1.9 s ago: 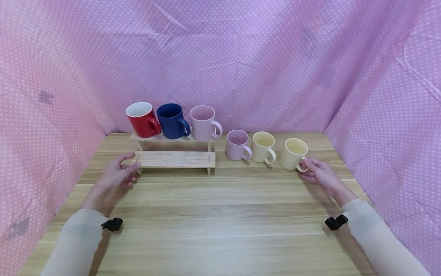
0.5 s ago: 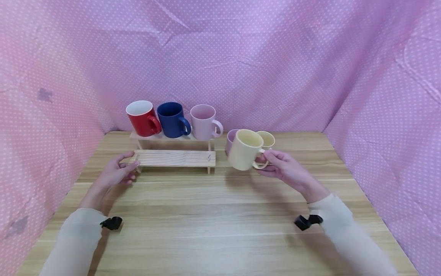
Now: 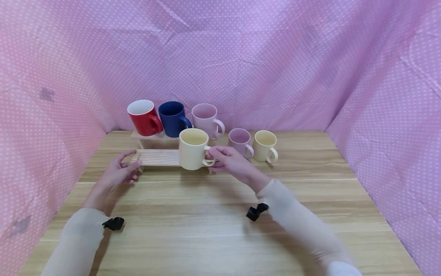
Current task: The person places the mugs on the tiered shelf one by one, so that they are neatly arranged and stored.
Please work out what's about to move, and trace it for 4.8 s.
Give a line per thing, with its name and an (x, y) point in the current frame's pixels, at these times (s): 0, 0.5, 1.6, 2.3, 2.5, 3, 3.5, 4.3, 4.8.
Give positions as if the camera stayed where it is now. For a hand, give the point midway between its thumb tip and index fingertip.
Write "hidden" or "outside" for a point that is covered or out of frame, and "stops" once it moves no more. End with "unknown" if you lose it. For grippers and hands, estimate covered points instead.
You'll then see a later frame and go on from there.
yellow mug: (194, 149) (159, 145) (150, 149) stops
right hand: (205, 154) (166, 149) (155, 155) (154, 156) (155, 155) (173, 154) (249, 146) (269, 154) (270, 155)

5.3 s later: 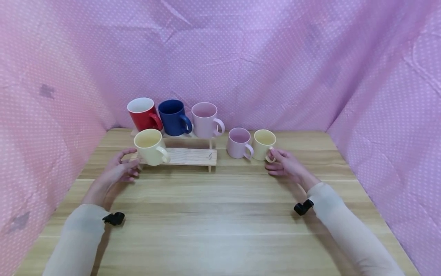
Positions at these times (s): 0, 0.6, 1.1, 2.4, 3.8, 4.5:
yellow mug: (264, 145) (264, 145) (264, 145) (221, 137) (176, 147) (176, 148)
right hand: (270, 155) (270, 155) (270, 155) (233, 149) (184, 153) (181, 158)

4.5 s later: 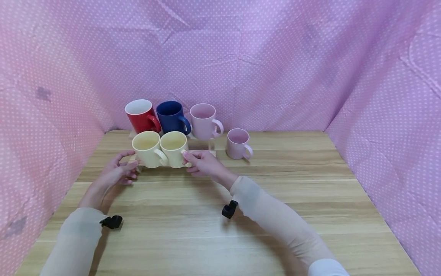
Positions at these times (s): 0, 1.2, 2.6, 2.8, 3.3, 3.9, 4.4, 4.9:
pink mug: (238, 143) (238, 143) (238, 143) (237, 143) (237, 144) (237, 148) (223, 151) (201, 148)
right hand: (180, 159) (244, 134) (245, 152) (245, 152) (246, 153) (246, 156) (238, 158) (217, 155)

